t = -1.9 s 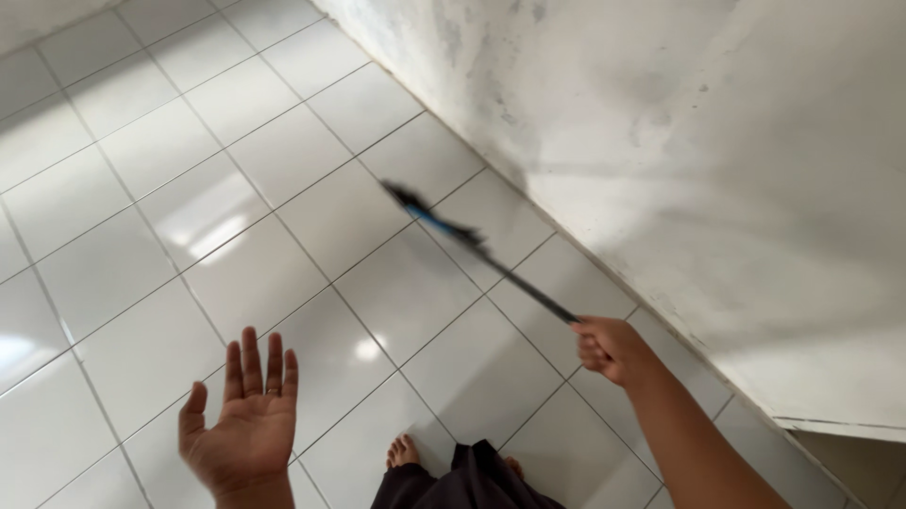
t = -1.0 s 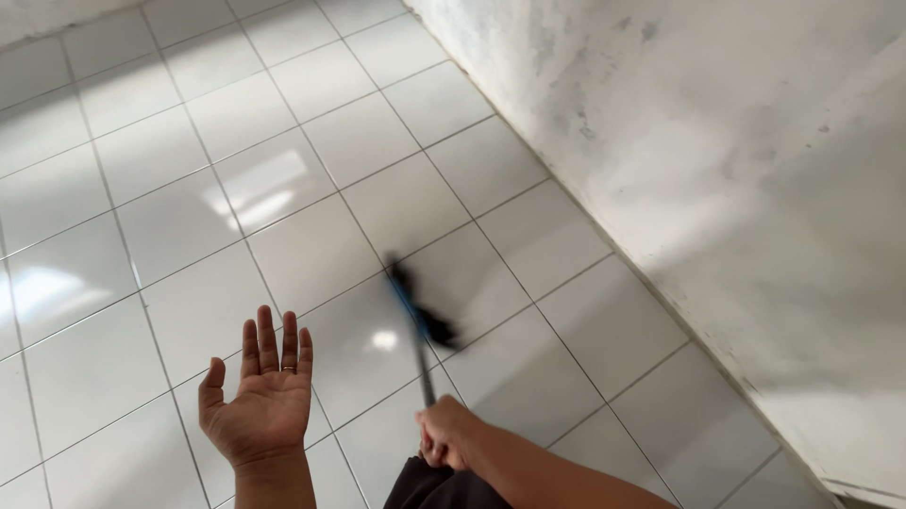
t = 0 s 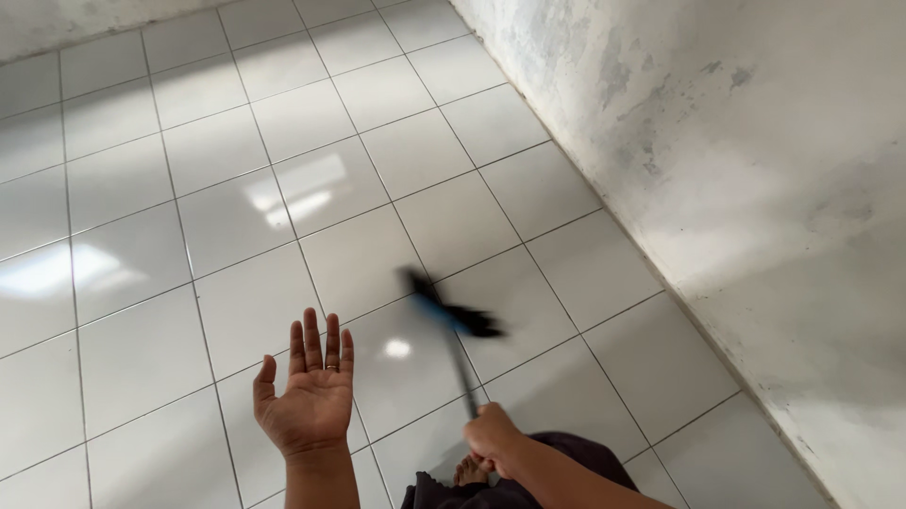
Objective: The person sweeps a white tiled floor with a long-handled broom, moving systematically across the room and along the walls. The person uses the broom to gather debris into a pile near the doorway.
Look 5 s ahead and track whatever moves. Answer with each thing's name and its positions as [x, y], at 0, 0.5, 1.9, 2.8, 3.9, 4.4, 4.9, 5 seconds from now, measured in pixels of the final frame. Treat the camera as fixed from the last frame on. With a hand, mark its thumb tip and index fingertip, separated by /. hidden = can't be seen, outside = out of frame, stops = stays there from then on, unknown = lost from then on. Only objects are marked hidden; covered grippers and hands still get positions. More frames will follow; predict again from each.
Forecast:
long-handled broom with blue head and black bristles: [447, 322] [497, 224] [477, 183] [388, 261] [379, 232] [524, 156] [409, 231] [368, 229]
left hand: [269, 356]/[298, 323] [305, 307]/[325, 284] [321, 270]/[332, 255] [306, 246]/[318, 234] [251, 204]/[270, 192] [266, 191]/[284, 180] stops
right hand: [473, 429]/[473, 421] [600, 347]/[595, 331] [576, 282]/[567, 283] [475, 296]/[489, 293] [440, 267]/[452, 267] [554, 248]/[556, 245] [421, 309]/[425, 308] [421, 281]/[429, 281]

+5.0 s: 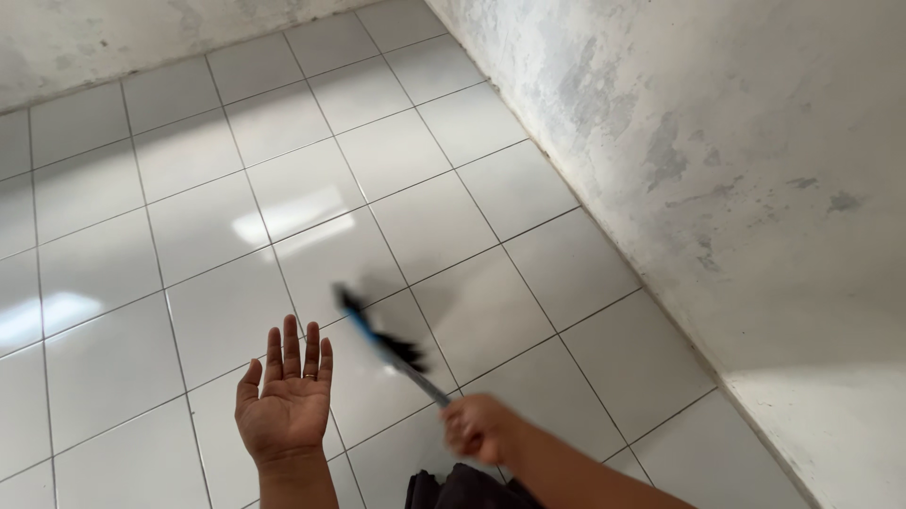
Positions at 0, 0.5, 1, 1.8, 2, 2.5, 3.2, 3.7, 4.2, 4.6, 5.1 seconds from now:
long-handled broom with blue head and black bristles: [382, 346] [566, 237] [561, 256] [468, 190] [573, 196] [451, 239] [518, 188] [405, 290] [436, 206] [649, 323] [642, 332]
left hand: [256, 363]/[276, 328] [309, 317]/[324, 292] [299, 314]/[314, 294] [293, 303]/[305, 283] [296, 299]/[308, 280] [245, 331]/[260, 311] [252, 307]/[268, 284] [222, 293]/[242, 272] [255, 239]/[279, 224] [316, 220]/[337, 208] [304, 207]/[320, 204]
right hand: [447, 411]/[456, 412] [616, 364]/[608, 359] [536, 347]/[540, 355] [556, 290]/[544, 291] [570, 299]/[585, 298] [466, 362]/[471, 362] [555, 292]/[558, 289] [394, 394]/[410, 389] [527, 323]/[523, 328] [647, 408]/[654, 413] [581, 334]/[580, 336]

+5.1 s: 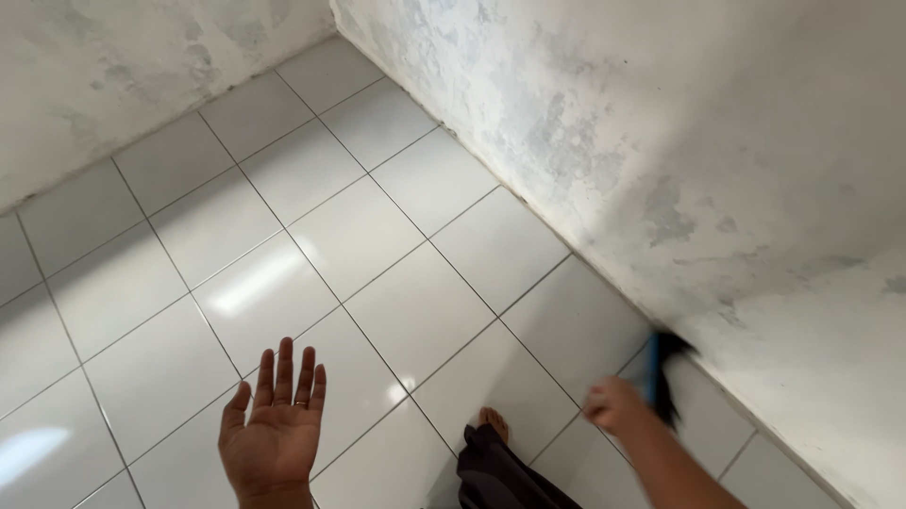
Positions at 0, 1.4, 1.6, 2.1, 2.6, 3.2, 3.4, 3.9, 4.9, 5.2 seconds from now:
long-handled broom with blue head and black bristles: [658, 372] [493, 228] [386, 267] [352, 246] [414, 305] [283, 287] [396, 179] [511, 209] [387, 158] [444, 207]
left hand: [247, 385]/[269, 354] [197, 419]/[219, 391] [181, 447]/[203, 413] [123, 469]/[153, 424] [89, 475]/[125, 427] [63, 462]/[98, 416] [96, 422]/[127, 382] [129, 369]/[156, 343] [99, 370]/[128, 343] [87, 374]/[116, 346]
right hand: [593, 384]/[593, 386] [489, 315]/[495, 314] [439, 369]/[445, 350] [490, 326]/[484, 307] [412, 416]/[413, 414] [410, 342]/[406, 333] [496, 288]/[491, 272] [508, 263]/[506, 267] [459, 253]/[461, 237] [447, 286]/[447, 287]

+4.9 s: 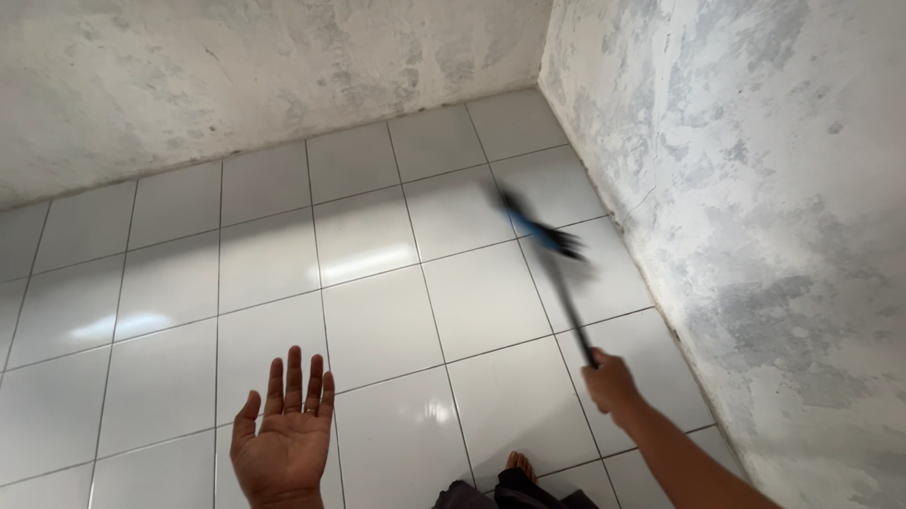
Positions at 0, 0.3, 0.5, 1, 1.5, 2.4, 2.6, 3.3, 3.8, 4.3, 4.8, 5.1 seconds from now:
long-handled broom with blue head and black bristles: [545, 246] [581, 312] [467, 340] [436, 274] [624, 283] [508, 222] [628, 282] [363, 276] [592, 211] [574, 263] [425, 236] [577, 194]
left hand: [255, 393]/[279, 363] [244, 391]/[268, 361] [242, 387]/[265, 358] [261, 370]/[283, 342] [268, 368]/[290, 341] [303, 337]/[320, 315] [316, 314]/[334, 293] [282, 253]/[304, 237] [300, 251]/[320, 239] [301, 241]/[317, 232] [343, 220]/[356, 211] [351, 222]/[363, 212]
right hand: [585, 373]/[590, 353] [554, 394]/[553, 395] [454, 442]/[463, 441] [546, 374]/[535, 365] [609, 337]/[612, 334] [577, 340]/[575, 325] [600, 344]/[606, 349] [459, 326]/[452, 332] [603, 315]/[605, 316] [551, 333]/[556, 335] [528, 289]/[518, 295] [612, 294]/[607, 294]

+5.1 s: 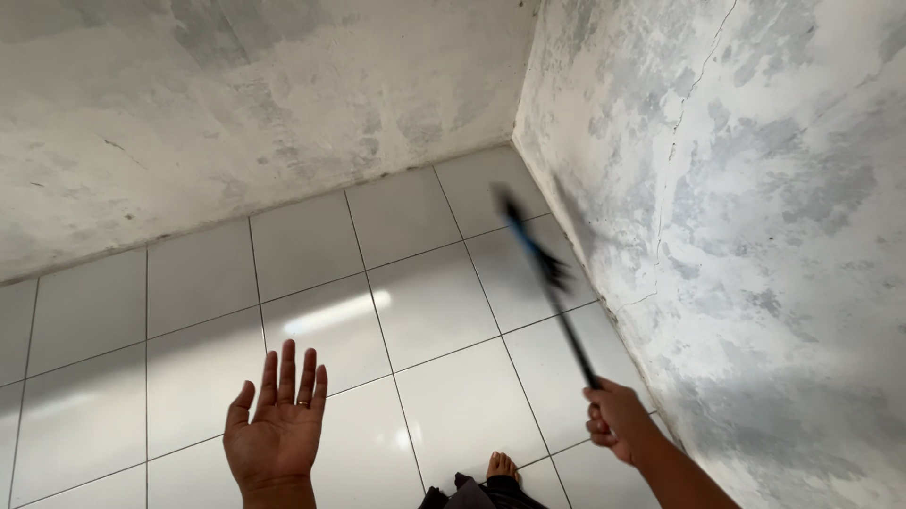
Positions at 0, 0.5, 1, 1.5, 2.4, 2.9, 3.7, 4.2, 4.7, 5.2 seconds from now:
long-handled broom with blue head and black bristles: [544, 269] [487, 300] [394, 308] [416, 354] [548, 268] [463, 292] [511, 239] [423, 284] [408, 224] [563, 247]
left hand: [250, 384]/[273, 351] [228, 405]/[252, 371] [194, 420]/[221, 383] [111, 489]/[148, 442] [147, 474]/[178, 428] [125, 501]/[158, 453] [145, 474]/[177, 426] [177, 388]/[205, 355] [190, 306]/[220, 285] [215, 282]/[240, 268]
right hand: [589, 394]/[583, 388] [484, 412]/[489, 409] [503, 401]/[497, 395] [422, 455]/[422, 457] [576, 383]/[578, 387] [487, 400]/[497, 391] [543, 337]/[546, 334] [457, 393]/[461, 380] [509, 325]/[507, 312] [547, 316]/[547, 312]

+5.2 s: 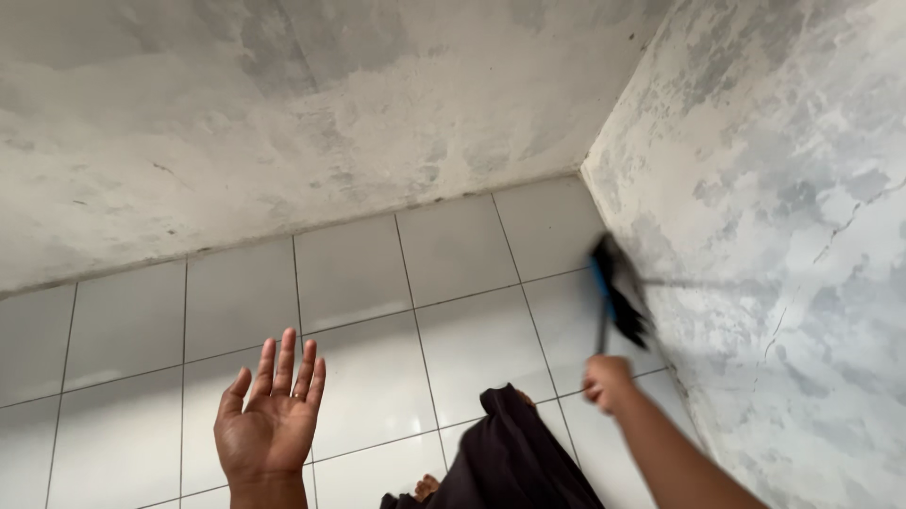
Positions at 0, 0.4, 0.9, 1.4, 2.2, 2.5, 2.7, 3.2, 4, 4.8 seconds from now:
long-handled broom with blue head and black bristles: [612, 296] [509, 248] [569, 234] [612, 217] [620, 219] [528, 233] [495, 246] [566, 224] [583, 206] [406, 252]
left hand: [248, 374]/[272, 343] [299, 323]/[317, 296] [306, 317]/[322, 294] [316, 304]/[332, 282] [287, 326]/[304, 299] [282, 336]/[299, 310] [268, 339]/[286, 310] [226, 370]/[245, 337] [204, 386]/[227, 347] [136, 472]/[167, 422]
right hand: [590, 370]/[590, 366] [616, 330]/[628, 334] [612, 309]/[623, 310] [623, 278]/[635, 274] [629, 293]/[640, 288] [565, 319]/[568, 314] [603, 306]/[602, 301] [571, 294]/[580, 295] [610, 285]/[608, 286] [517, 319]/[515, 314]

